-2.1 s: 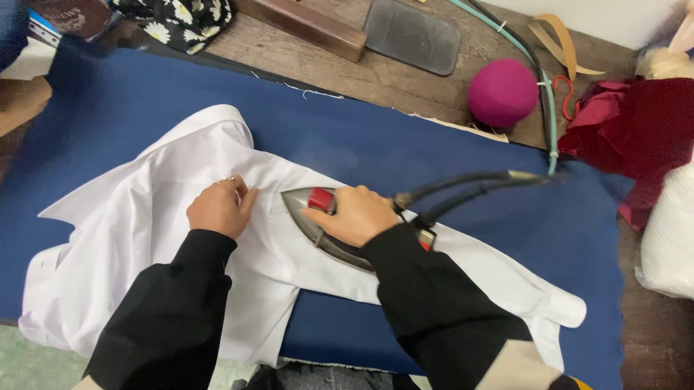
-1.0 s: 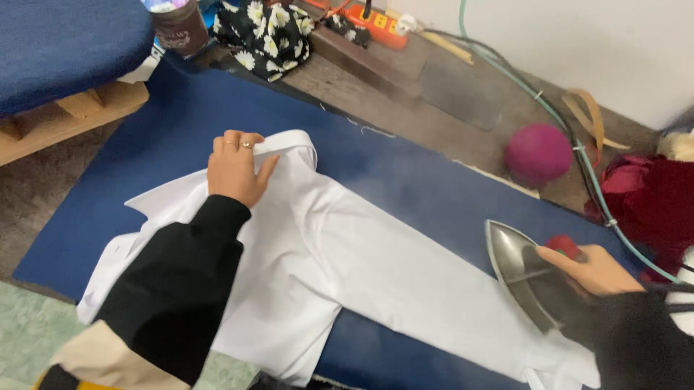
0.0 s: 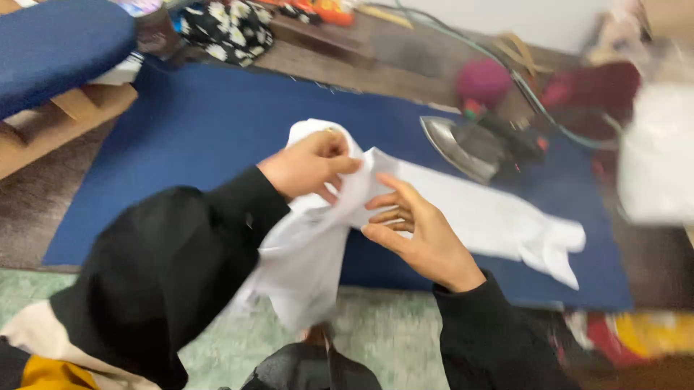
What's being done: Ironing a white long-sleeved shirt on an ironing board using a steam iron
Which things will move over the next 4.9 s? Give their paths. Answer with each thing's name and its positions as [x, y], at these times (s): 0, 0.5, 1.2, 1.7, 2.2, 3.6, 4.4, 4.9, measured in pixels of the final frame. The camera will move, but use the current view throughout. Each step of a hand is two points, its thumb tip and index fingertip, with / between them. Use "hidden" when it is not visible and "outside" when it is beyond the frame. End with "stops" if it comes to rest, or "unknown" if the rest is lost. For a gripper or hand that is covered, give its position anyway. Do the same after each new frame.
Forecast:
white long-sleeved shirt: [320, 233] outside outside outside outside outside outside outside
left hand: [359, 165]/[349, 171] outside outside outside outside outside outside outside
right hand: [368, 234]/[384, 179] outside unknown

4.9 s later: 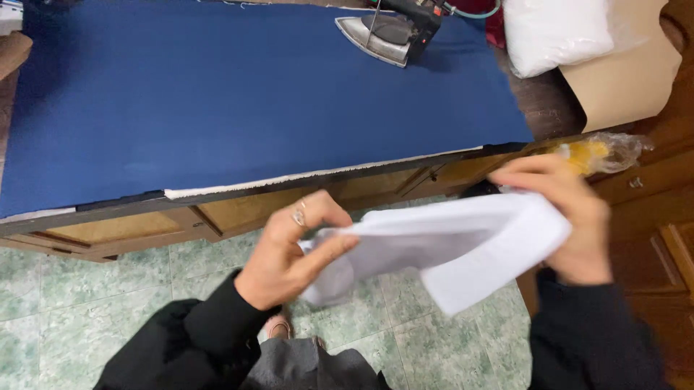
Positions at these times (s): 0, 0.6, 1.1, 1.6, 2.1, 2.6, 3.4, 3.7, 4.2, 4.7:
white long-sleeved shirt: [434, 244] [348, 234] [236, 253] [152, 82] [304, 106] [260, 70] [259, 96] [257, 99] [234, 87] [260, 87]
left hand: [353, 234]/[347, 232] [264, 216]/[266, 224] [129, 255]/[132, 255] outside [306, 50]/[299, 45] [307, 47]/[305, 53] [319, 81]/[304, 55] [321, 90]/[310, 63] [293, 59]/[298, 49] [309, 51]/[303, 31]
right hand: [495, 204]/[488, 182] [459, 184]/[410, 163] [301, 207]/[293, 198] [293, 65]/[258, 40] [381, 91]/[376, 91] [376, 82]/[367, 81] [374, 82]/[357, 86] [366, 85]/[360, 83] [363, 82]/[352, 81] [347, 44]/[342, 50]

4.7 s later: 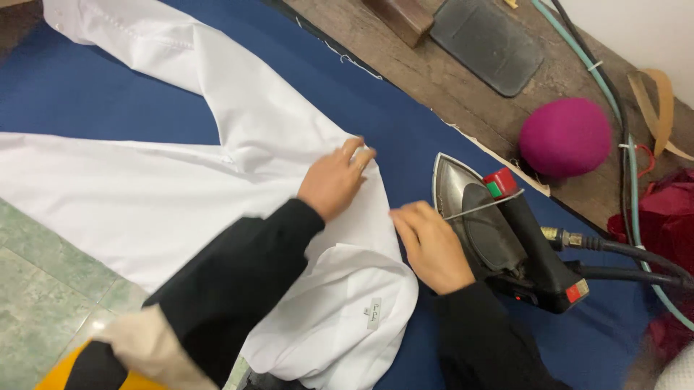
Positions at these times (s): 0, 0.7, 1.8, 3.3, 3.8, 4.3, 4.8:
white long-sleeved shirt: [244, 195] [255, 210] [259, 211] [223, 213] [213, 210] [210, 218] [236, 218]
steam iron with black handle: [507, 233] [507, 233] [507, 233] [422, 204] [356, 221] [322, 214] [457, 248]
left hand: [361, 179]/[369, 155] [222, 152]/[224, 147] [211, 141]/[218, 135] [323, 250]/[325, 244] [326, 268]/[328, 263] [342, 306]/[339, 295] [406, 358]/[384, 327]
right hand: [395, 223]/[389, 219] [357, 228]/[361, 193] [356, 229]/[362, 192] [411, 190]/[449, 210] [334, 225]/[370, 228] [296, 207]/[338, 207] [448, 219]/[486, 243]

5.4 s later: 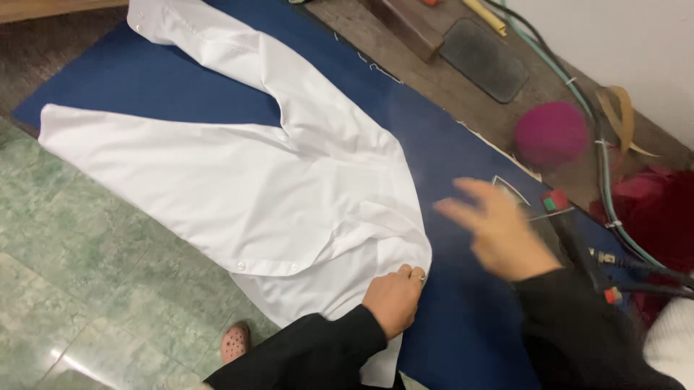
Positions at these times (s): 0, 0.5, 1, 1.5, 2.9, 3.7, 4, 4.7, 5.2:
white long-sleeved shirt: [287, 195] [62, 305] outside outside outside [205, 363] [269, 306] [334, 194] [331, 191]
left hand: [408, 296]/[414, 286] outside outside outside outside [8, 319]/[118, 264] [76, 210]/[127, 212] [238, 64]/[241, 45] [283, 63]/[290, 32]
right hand: [486, 227]/[442, 208] outside outside [119, 371]/[130, 347] outside outside [515, 387]/[512, 350] [497, 223]/[496, 188] [466, 209]/[505, 176]

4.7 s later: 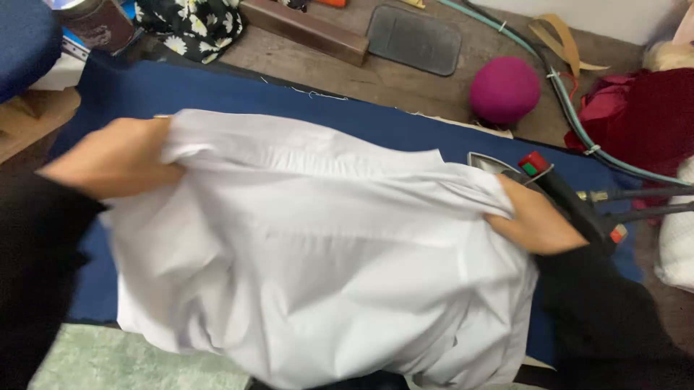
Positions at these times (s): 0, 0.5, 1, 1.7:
white long-sleeved shirt: [325, 255] [322, 241] [328, 243] [331, 236]
left hand: [179, 172]/[174, 149] [222, 133]/[216, 102] [218, 226]/[228, 197] [264, 245]/[296, 204]
right hand: [488, 215]/[474, 180] [453, 202]/[477, 157] [419, 260]/[420, 239] [380, 239]/[383, 200]

